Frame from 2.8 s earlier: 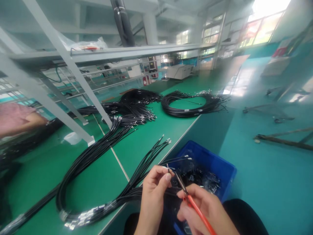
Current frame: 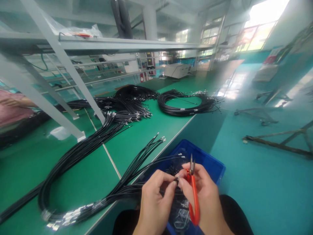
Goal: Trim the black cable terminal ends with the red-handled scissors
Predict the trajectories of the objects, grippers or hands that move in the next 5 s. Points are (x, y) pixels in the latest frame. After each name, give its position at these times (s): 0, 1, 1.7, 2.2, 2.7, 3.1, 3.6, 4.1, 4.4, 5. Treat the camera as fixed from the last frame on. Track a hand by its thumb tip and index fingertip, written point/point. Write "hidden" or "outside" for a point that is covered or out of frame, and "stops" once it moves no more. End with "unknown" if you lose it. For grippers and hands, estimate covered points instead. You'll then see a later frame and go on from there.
red-handled scissors: (194, 188) (186, 197) (191, 198) (189, 202) (180, 187) (184, 192) (201, 184) (210, 183) (209, 182) (196, 183)
black cable with metal terminal: (175, 180) (173, 179) (167, 178) (168, 177) (163, 180) hidden hidden hidden hidden hidden
black cable with metal terminal: hidden hidden hidden hidden hidden (133, 168) (189, 182) (186, 179) (185, 181) (179, 181)
left hand: (175, 182)/(178, 185) (171, 180)/(172, 185) (168, 180)/(169, 182) (168, 179)/(168, 181) (159, 183)/(162, 184) (131, 171)/(132, 174) (182, 181)/(188, 182) (185, 184)/(188, 187) (185, 186)/(188, 191) (179, 178)/(183, 183)
right hand: (179, 177)/(184, 168) (181, 185)/(181, 175) (181, 203)/(175, 195) (181, 209)/(179, 199) (177, 184)/(176, 176) (180, 184)/(181, 180) (186, 174)/(191, 165) (195, 173)/(200, 163) (194, 171)/(200, 164) (181, 176)/(186, 167)

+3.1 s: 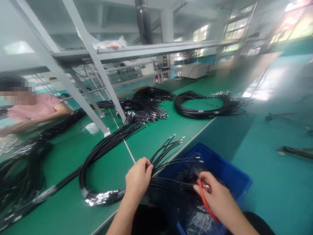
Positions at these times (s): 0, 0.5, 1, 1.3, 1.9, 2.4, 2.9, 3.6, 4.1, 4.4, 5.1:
red-handled scissors: (203, 195) (224, 189) (236, 189) (236, 188) (219, 186) (213, 183) (213, 180) (219, 182) (217, 185) (216, 186) (206, 184)
black cable with metal terminal: (152, 163) (210, 184) (207, 181) (207, 182) (201, 181) (192, 173) (195, 175) (194, 173) (197, 178) (194, 176) (195, 176)
left hand: (150, 166)/(150, 169) (203, 182)/(210, 184) (205, 186)/(210, 189) (206, 188)/(209, 193) (201, 178)/(205, 184) (191, 174)/(193, 173) (196, 180)/(198, 181) (197, 178)/(192, 185) (199, 182)/(194, 188) (197, 181)/(190, 184) (200, 181)/(191, 186)
right hand: (198, 186)/(200, 182) (207, 176)/(212, 168) (218, 176)/(224, 167) (217, 174)/(224, 168) (202, 176)/(207, 169) (202, 173)/(204, 168) (200, 170)/(202, 170) (202, 169)/(211, 162) (202, 171)/(213, 164) (202, 170)/(210, 164) (201, 178)/(202, 170)

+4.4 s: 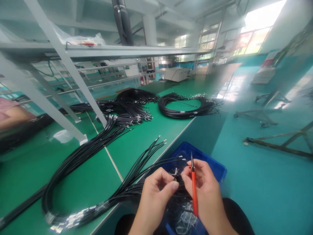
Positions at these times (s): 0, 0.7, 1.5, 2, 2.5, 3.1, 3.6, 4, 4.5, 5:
red-handled scissors: (194, 184) (185, 184) (196, 184) (191, 196) (188, 198) (193, 195) (190, 196) (189, 199) (194, 180) (191, 186)
black cable with metal terminal: (175, 177) (176, 177) (178, 179) (167, 172) (171, 173) (173, 172) (172, 172) (173, 172) (180, 178) (175, 176)
left hand: (178, 182)/(171, 187) (179, 182)/(172, 189) (179, 183)/(176, 190) (169, 176)/(168, 177) (172, 177)/(173, 177) (173, 175)/(173, 175) (173, 176)/(175, 178) (173, 175)/(175, 176) (178, 182)/(182, 185) (176, 180)/(176, 183)
right hand: (182, 171)/(189, 164) (182, 179)/(182, 171) (183, 171)/(189, 164) (181, 197)/(182, 185) (175, 193)/(175, 195) (183, 193)/(182, 195) (181, 194)/(179, 195) (180, 204)/(182, 199) (183, 171)/(190, 163) (180, 177)/(186, 167)

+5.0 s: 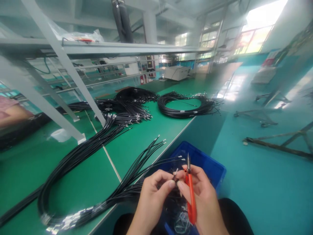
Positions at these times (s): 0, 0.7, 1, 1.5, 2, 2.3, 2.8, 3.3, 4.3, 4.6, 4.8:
red-handled scissors: (190, 188) (195, 186) (186, 186) (196, 190) (190, 189) (187, 197) (193, 201) (197, 199) (183, 187) (182, 200) (200, 178)
black cable with metal terminal: (175, 177) (174, 181) (175, 181) (175, 182) (177, 182) (171, 177) (168, 177) (169, 178) (155, 189) hidden hidden
black cable with metal terminal: hidden hidden hidden hidden hidden hidden hidden hidden hidden (140, 166) (177, 173)
left hand: (175, 181)/(175, 185) (174, 185)/(174, 190) (177, 188)/(176, 194) (178, 188)/(173, 191) (180, 188)/(174, 193) (171, 182)/(171, 187) (167, 179)/(168, 187) (171, 181)/(169, 186) (135, 175)/(136, 178) (138, 173)/(140, 169) (167, 178)/(169, 169)
right hand: (179, 179)/(186, 168) (180, 178)/(184, 168) (172, 184)/(179, 167) (180, 181)/(186, 169) (178, 178)/(185, 168) (177, 187)/(182, 174) (185, 201)/(177, 198) (184, 200)/(184, 194) (179, 183)/(178, 178) (180, 192)/(179, 190) (189, 173)/(193, 165)

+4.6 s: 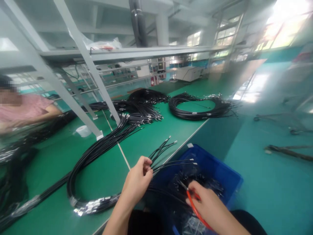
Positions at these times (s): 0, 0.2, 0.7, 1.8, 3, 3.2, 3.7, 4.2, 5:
red-handled scissors: (193, 202) (214, 182) (224, 190) (206, 186) (205, 180) (208, 185) (193, 184) (198, 202) (201, 197)
black cable with metal terminal: (153, 163) (189, 174) (200, 186) (189, 182) (188, 178) (187, 177) (184, 176) (177, 170) (185, 172)
left hand: (151, 170)/(153, 166) (180, 178)/(182, 169) (197, 189)/(199, 195) (190, 179)/(191, 182) (189, 183)/(189, 188) (188, 182)/(187, 186) (187, 181)/(187, 185) (180, 175)/(180, 176) (185, 176)/(187, 175)
right hand: (191, 194)/(190, 192) (202, 175)/(206, 168) (207, 180)/(214, 170) (194, 179)/(196, 172) (191, 173)/(197, 164) (195, 174)/(202, 166) (197, 180)/(192, 174) (184, 207)/(185, 199) (189, 193)/(190, 193)

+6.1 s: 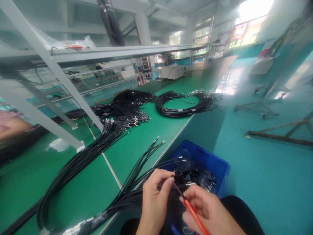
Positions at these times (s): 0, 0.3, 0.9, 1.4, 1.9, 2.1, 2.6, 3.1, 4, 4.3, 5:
red-handled scissors: (190, 208) (199, 195) (192, 190) (185, 195) (194, 207) (192, 204) (191, 203) (205, 197) (201, 206) (195, 208) (195, 216)
black cable with metal terminal: (173, 176) (176, 178) (176, 181) (175, 182) (166, 179) (166, 181) (168, 183) (176, 184) (170, 183) (168, 184) (171, 184)
left hand: (173, 178)/(176, 178) (175, 181)/(178, 182) (176, 185)/(179, 190) (175, 185)/(178, 190) (166, 182)/(170, 189) (166, 184)/(170, 191) (168, 185)/(171, 191) (175, 189)/(175, 194) (171, 188)/(167, 191) (169, 190)/(167, 192) (173, 188)/(171, 192)
right hand: (181, 217)/(182, 204) (185, 187)/(190, 173) (179, 179)/(184, 167) (181, 186)/(182, 176) (188, 220)/(178, 204) (186, 213)/(176, 203) (181, 214)/(179, 206) (184, 188)/(188, 175) (189, 214)/(183, 198) (191, 216)/(183, 211) (187, 230)/(186, 213)

